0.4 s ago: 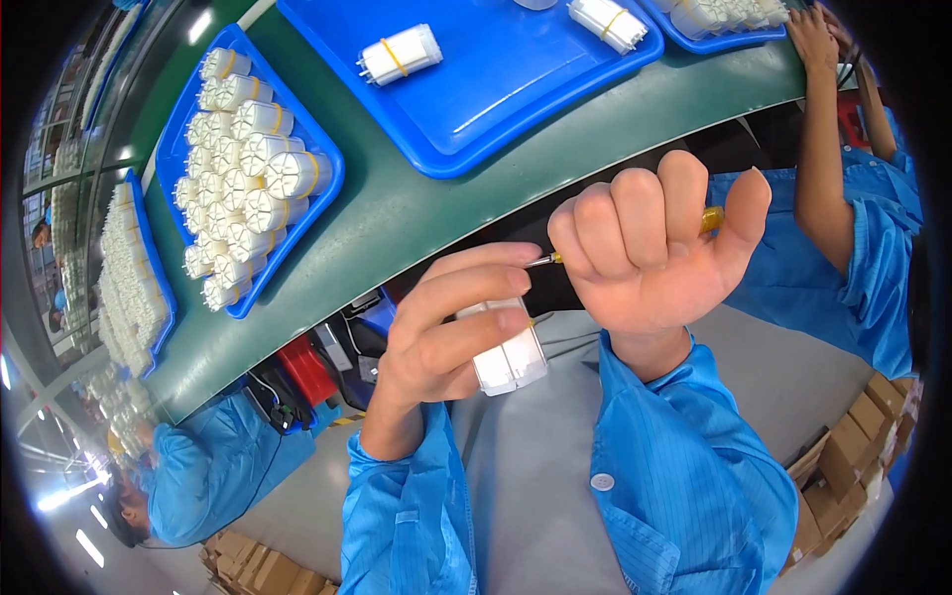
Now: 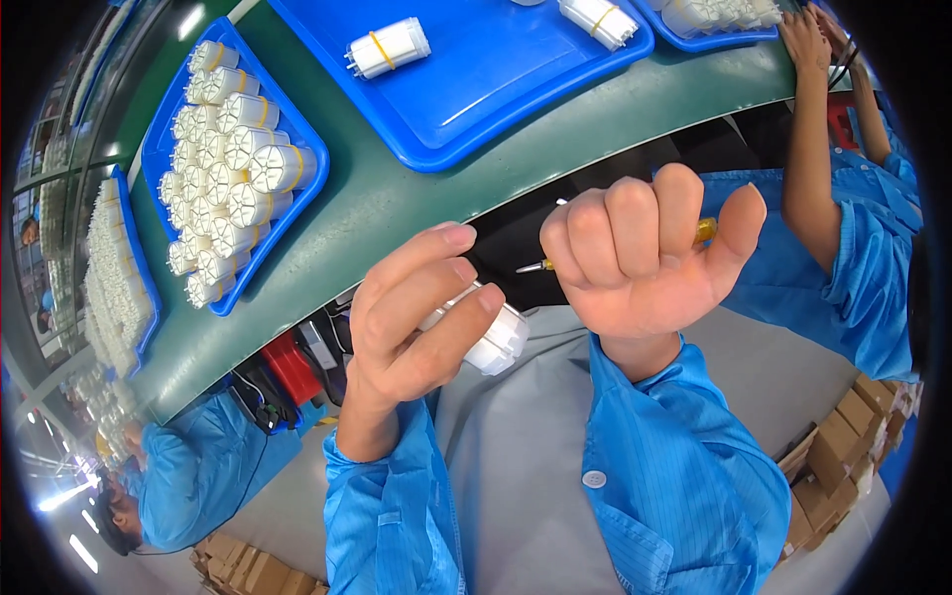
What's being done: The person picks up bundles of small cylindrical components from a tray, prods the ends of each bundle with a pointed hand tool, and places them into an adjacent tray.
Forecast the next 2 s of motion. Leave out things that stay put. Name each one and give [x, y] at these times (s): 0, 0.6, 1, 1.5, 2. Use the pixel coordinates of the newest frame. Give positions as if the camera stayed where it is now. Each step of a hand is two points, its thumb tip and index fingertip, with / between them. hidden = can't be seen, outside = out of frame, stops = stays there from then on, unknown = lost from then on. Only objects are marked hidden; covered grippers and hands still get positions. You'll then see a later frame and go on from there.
white component bundle with yellow band: [476, 327] [444, 275] [453, 277] [466, 284] [478, 276]
yellow-handled pointed tool: [625, 247] [614, 242] [610, 257] [600, 267] [630, 238]
left hand: [490, 294]/[494, 290] [468, 279]/[433, 233] [490, 294]/[452, 242] [501, 303]/[469, 244] [421, 259]/[517, 255]
right hand: [768, 196]/[679, 266] [753, 191]/[664, 258] [771, 233]/[661, 282] [755, 240]/[641, 298] [759, 195]/[678, 257]

